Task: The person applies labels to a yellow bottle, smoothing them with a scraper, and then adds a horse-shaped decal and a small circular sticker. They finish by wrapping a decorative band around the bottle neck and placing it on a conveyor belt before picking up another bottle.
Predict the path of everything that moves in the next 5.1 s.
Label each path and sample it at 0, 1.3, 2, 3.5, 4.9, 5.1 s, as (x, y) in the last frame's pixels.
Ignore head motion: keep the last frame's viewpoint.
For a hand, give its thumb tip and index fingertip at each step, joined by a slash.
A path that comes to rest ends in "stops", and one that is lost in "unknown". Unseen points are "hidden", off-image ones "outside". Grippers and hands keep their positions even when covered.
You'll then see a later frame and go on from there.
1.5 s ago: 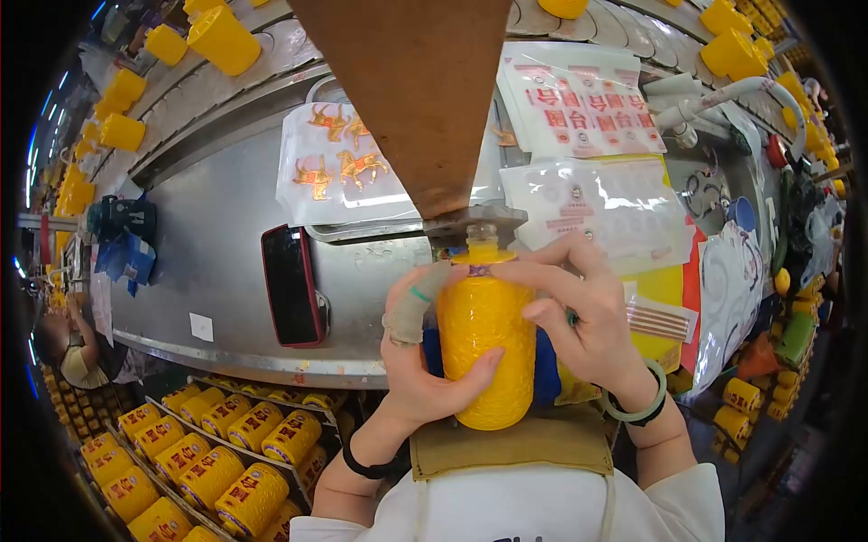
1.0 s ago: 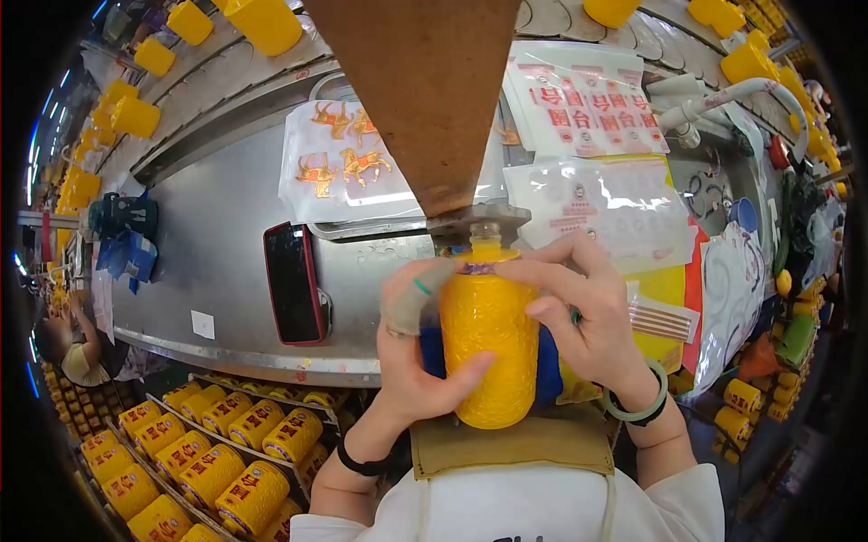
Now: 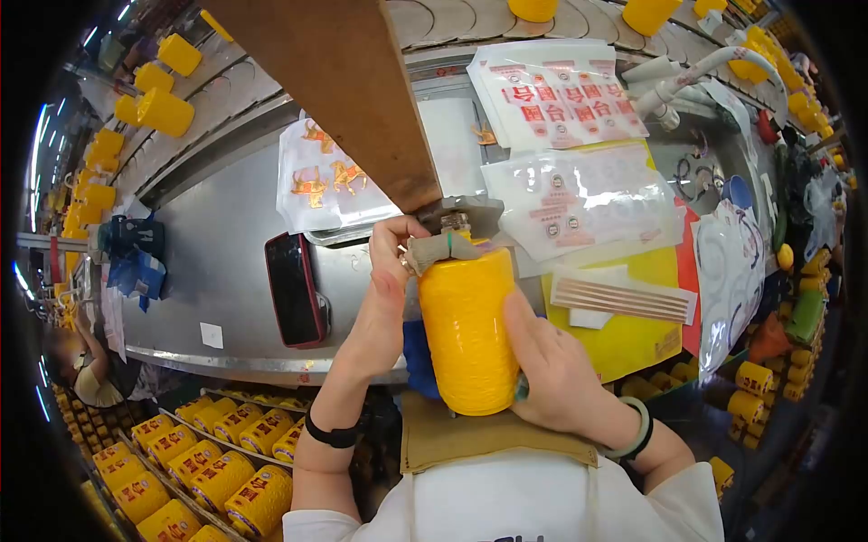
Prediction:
yellow bottle: (469, 325) (473, 327) (475, 330) (479, 332) stops
dark green scraper: (521, 388) (520, 397) (521, 399) (525, 389) (523, 412) (541, 405)
left hand: (365, 267)/(425, 232) (379, 264)/(425, 233) (390, 258)/(432, 228) (408, 253)/(444, 226) (461, 268)/(475, 239) (454, 298)/(451, 238)
right hand: (508, 379)/(500, 303) (523, 371)/(518, 303) (526, 378)/(519, 307) (526, 368)/(520, 311) (530, 395)/(515, 327) (523, 398)/(520, 331)

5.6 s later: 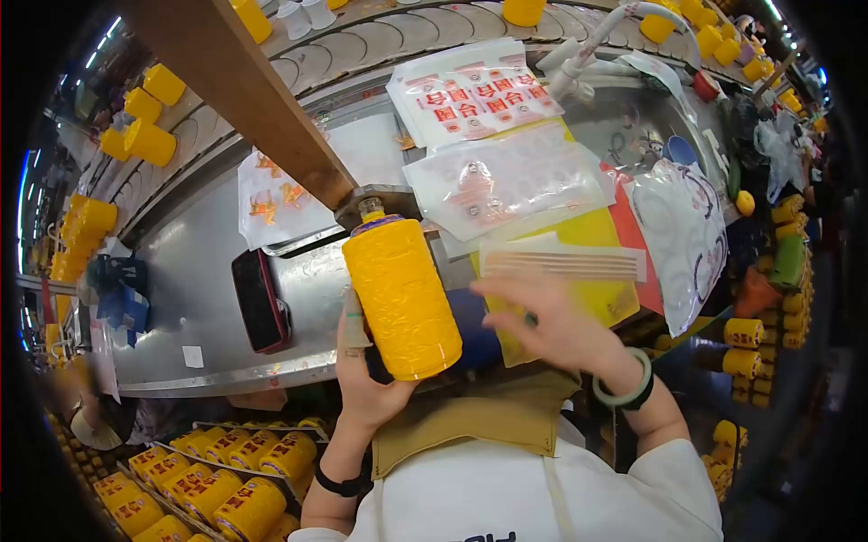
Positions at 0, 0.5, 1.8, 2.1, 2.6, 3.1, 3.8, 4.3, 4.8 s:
dark green scraper: (530, 320) hidden hidden hidden (611, 148) hidden hidden hidden hidden
purple decorative band: (377, 224) (377, 227) (377, 227) (378, 227) (377, 228) (377, 226) (373, 235) (369, 247) (377, 227)
left hand: (434, 360)/(357, 290) (443, 357)/(360, 285) (446, 356)/(360, 283) (446, 354)/(359, 283) (446, 352)/(363, 283) (444, 353)/(362, 282) (460, 355)/(364, 290) (453, 355)/(360, 297) (447, 349)/(363, 293)
right hand: (492, 323)/(479, 283) (571, 128)/(564, 118) (560, 136)/(531, 117) (563, 124)/(543, 109) (596, 124)/(592, 128) (570, 199)/(565, 199) (645, 127)/(648, 132) (635, 120)/(638, 128) (642, 117)/(644, 115)

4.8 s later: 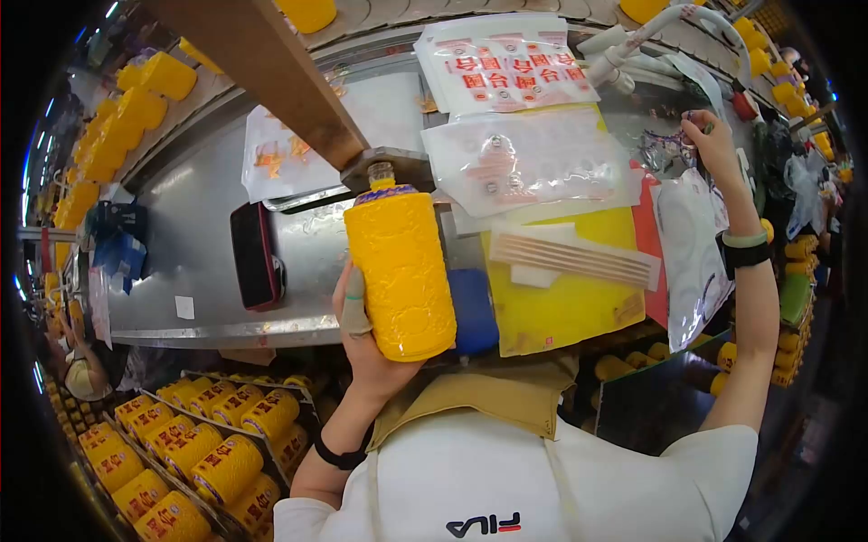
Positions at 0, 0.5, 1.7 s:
purple decorative band: (665, 135) (584, 131) (594, 164)
right hand: (682, 122)/(683, 120) (613, 124)/(611, 111) (581, 98)/(597, 105)

